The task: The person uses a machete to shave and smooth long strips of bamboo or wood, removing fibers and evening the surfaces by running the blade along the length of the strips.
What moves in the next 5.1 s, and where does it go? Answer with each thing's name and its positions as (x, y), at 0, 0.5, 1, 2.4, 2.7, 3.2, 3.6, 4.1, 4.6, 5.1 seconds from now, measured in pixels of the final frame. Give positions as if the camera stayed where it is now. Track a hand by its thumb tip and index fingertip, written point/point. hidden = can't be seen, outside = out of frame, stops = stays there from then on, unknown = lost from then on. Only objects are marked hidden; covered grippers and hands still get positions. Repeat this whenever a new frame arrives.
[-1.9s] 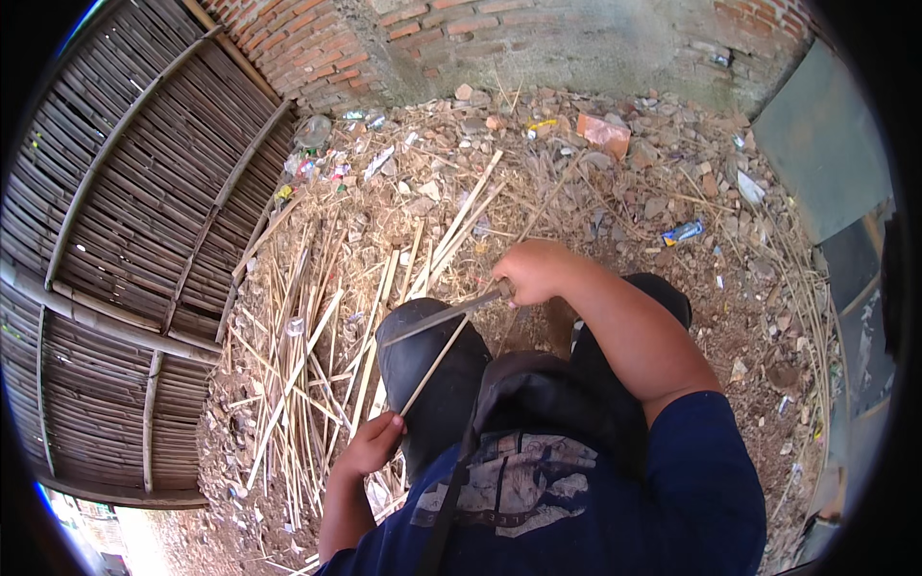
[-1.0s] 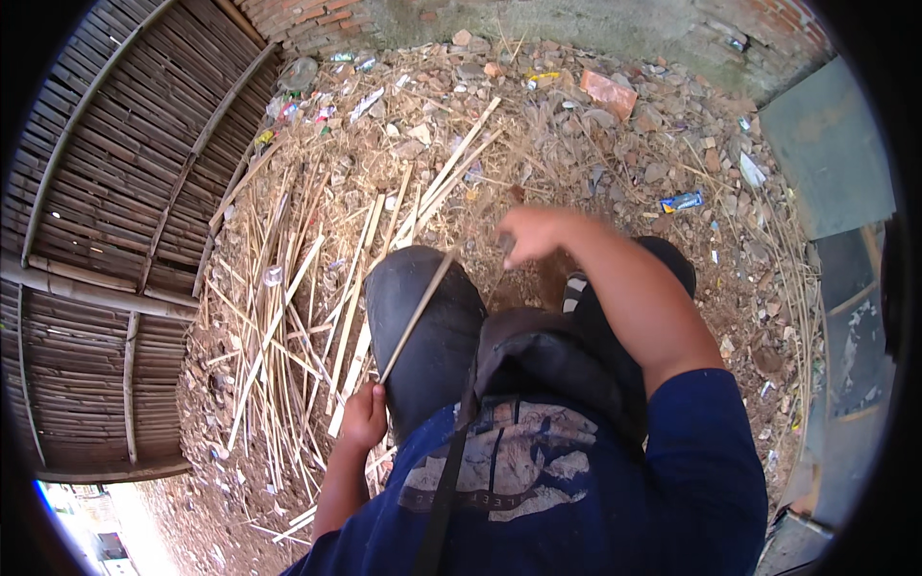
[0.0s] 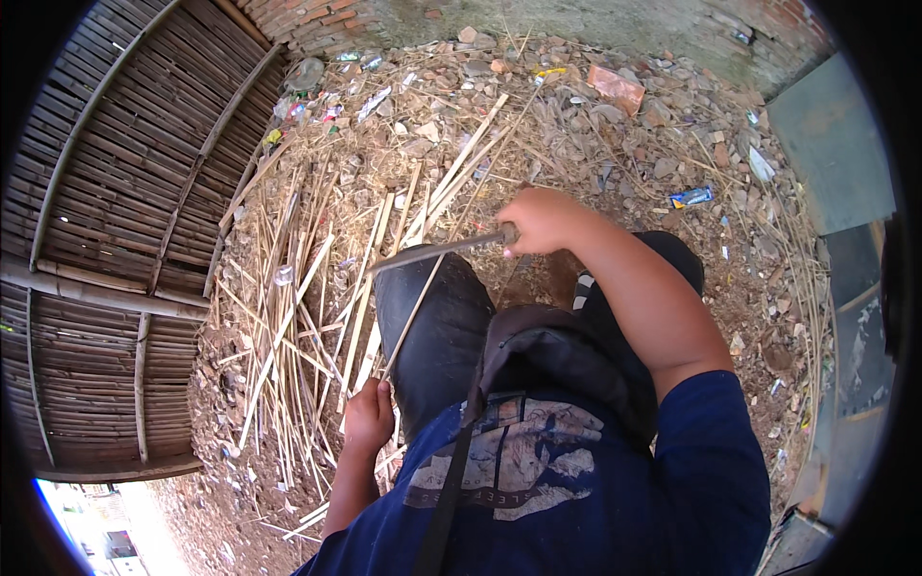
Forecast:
machete: (461, 243) (483, 223) (463, 246) (497, 202) (492, 148) (467, 239) (466, 239) (464, 238) (475, 231) (468, 250)
long thin bamboo strip: (444, 256) (456, 253) (458, 259) (447, 251) (439, 234) (459, 239) (460, 239) (450, 237) (453, 234) (465, 243)
right hand: (514, 255)/(513, 237) (526, 239)/(520, 222) (525, 249)/(521, 226) (528, 233)/(527, 214) (528, 191)/(545, 180) (524, 243)/(515, 230) (522, 245)/(516, 230) (524, 248)/(519, 227) (517, 251)/(515, 225) (519, 263)/(508, 236)

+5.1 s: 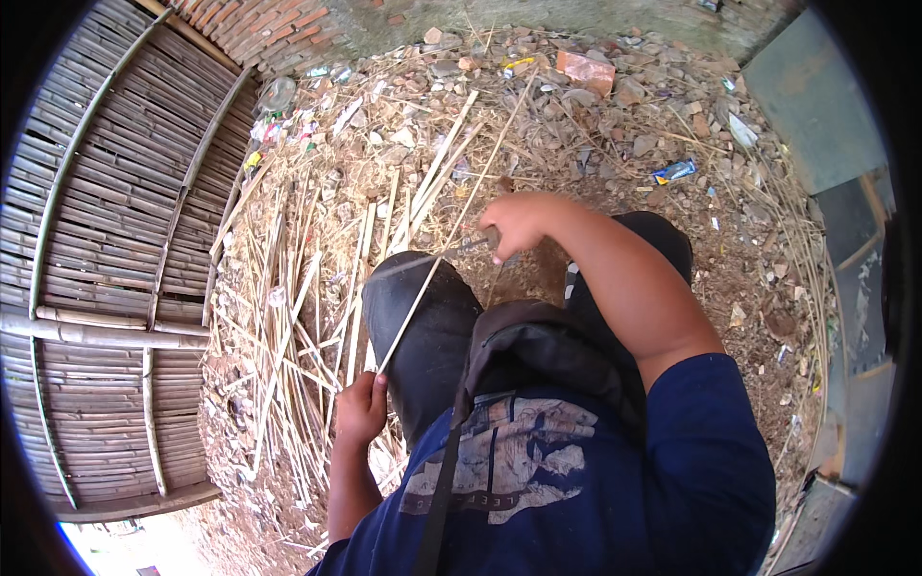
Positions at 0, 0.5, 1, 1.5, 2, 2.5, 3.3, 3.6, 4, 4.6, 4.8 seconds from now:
machete: (449, 252) (443, 244) (439, 248) (441, 246) (441, 245) (437, 261) (456, 191) (453, 243) (443, 256) (439, 252) (453, 206)
long thin bamboo strip: (447, 245) (434, 242) (433, 243) (439, 239) (438, 241) (443, 241) (427, 234) (443, 242) (445, 244) (441, 239) (443, 234)
right hand: (502, 259)/(489, 233) (504, 247)/(494, 223) (506, 235)/(498, 227) (503, 234)/(495, 218) (500, 243)/(493, 226) (500, 248)/(489, 233) (507, 222)/(504, 209) (502, 256)/(489, 233) (500, 257)/(490, 232) (499, 247)/(491, 235) (509, 220)/(507, 209)

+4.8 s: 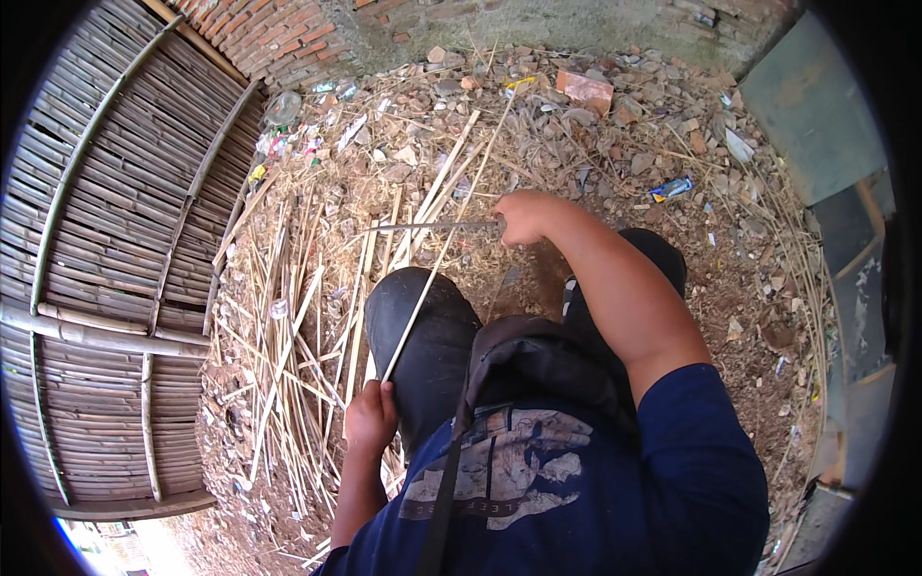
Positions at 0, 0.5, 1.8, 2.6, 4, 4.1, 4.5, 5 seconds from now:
machete: (454, 225) (456, 224) (461, 253) (469, 203) (475, 197) (481, 194) (461, 233) (450, 259)
right hand: (508, 239)/(506, 228) (508, 244)/(503, 226) (501, 273)/(493, 246) (504, 238)/(506, 220) (514, 237)/(519, 221) (519, 225)/(527, 210) (503, 249)/(501, 231) (494, 267)/(492, 249)

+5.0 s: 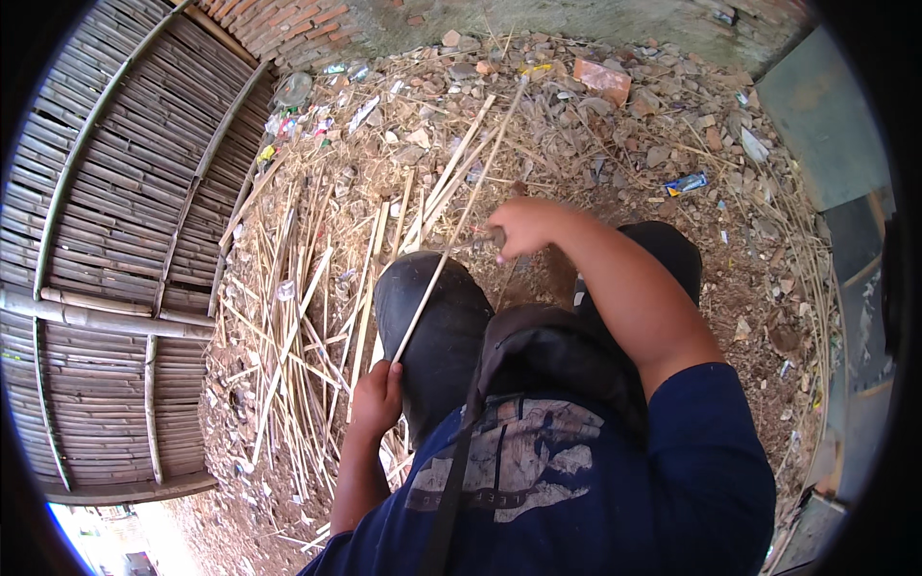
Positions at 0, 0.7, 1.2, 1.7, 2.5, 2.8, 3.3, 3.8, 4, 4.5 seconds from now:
machete: (461, 245) (467, 204) (463, 185) (464, 193) (451, 253) (468, 214) (468, 218) (476, 200) (453, 246) (476, 141)
long thin bamboo strip: (454, 238) (438, 231) (435, 231) (453, 240) (460, 246) (456, 238) (456, 244) (460, 239) (464, 241) (470, 224)
right hand: (506, 253)/(504, 235) (520, 219)/(516, 209) (519, 209)/(517, 204) (522, 215)/(518, 205) (514, 255)/(504, 241) (526, 227)/(521, 217) (523, 237)/(524, 226) (529, 220)/(531, 216) (517, 243)/(515, 242) (514, 184)/(519, 177)

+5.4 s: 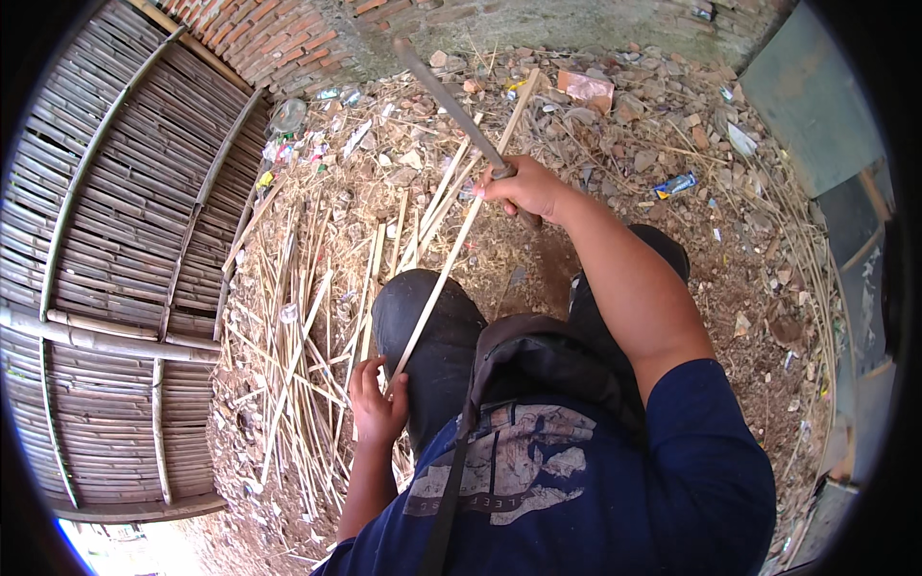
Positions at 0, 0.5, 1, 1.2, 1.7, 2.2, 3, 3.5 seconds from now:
machete: (468, 127) (452, 131) (438, 210) (439, 263) (448, 260) (442, 269) (444, 266) (471, 233)
long thin bamboo strip: (461, 238) (455, 243) (431, 261) (430, 271) stops
left hand: (400, 375)/(383, 361) (402, 360)/(392, 360) (387, 366)/(384, 384) (389, 370)/(385, 387) (392, 372)/(389, 387) (393, 373)/(386, 387) stops
right hand: (480, 194)/(489, 194) (478, 205)/(482, 203) (486, 245)/(496, 222) (483, 277)/(487, 250) (497, 267)/(495, 249) (490, 276)/(491, 257) (494, 264)/(486, 253) (505, 243)/(500, 230)

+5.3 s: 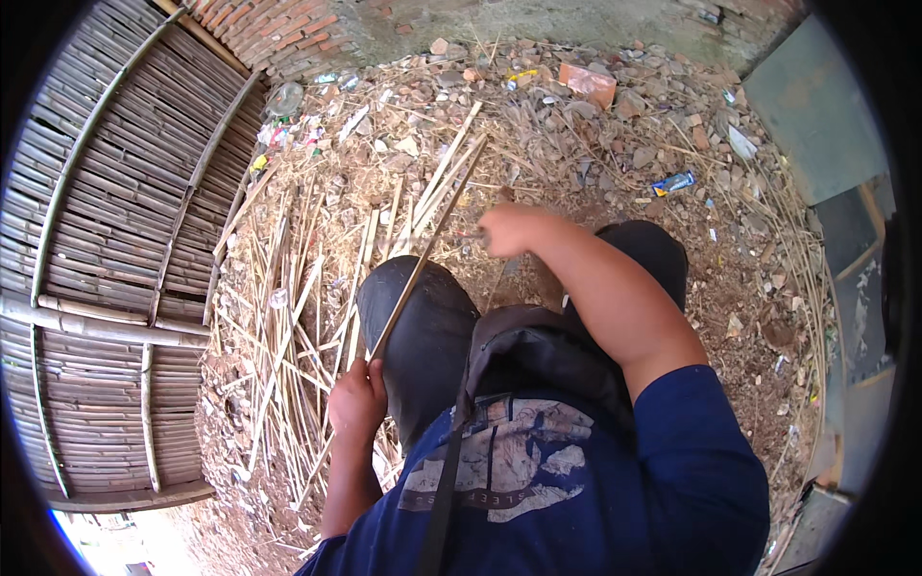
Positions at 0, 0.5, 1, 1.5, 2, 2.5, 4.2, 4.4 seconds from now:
machete: (449, 238) (469, 217) (478, 167) (522, 107) (562, 127) (582, 169) (579, 179) (581, 181)
long thin bamboo strip: (421, 266) (426, 269) (421, 273) (326, 327) stops
left hand: (377, 363)/(367, 377) (381, 363)/(370, 375) (370, 371)/(363, 386) (282, 353)/(256, 347) (394, 361)/(374, 354) (399, 357)/(379, 352) (396, 326)/(383, 321) (400, 317)/(384, 310)
right hand: (508, 243)/(505, 231) (508, 237)/(507, 225) (514, 202)/(525, 187) (535, 154)/(551, 144) (595, 168)/(608, 160) (607, 198)/(621, 194) (601, 203)/(617, 200) (602, 205)/(615, 202)

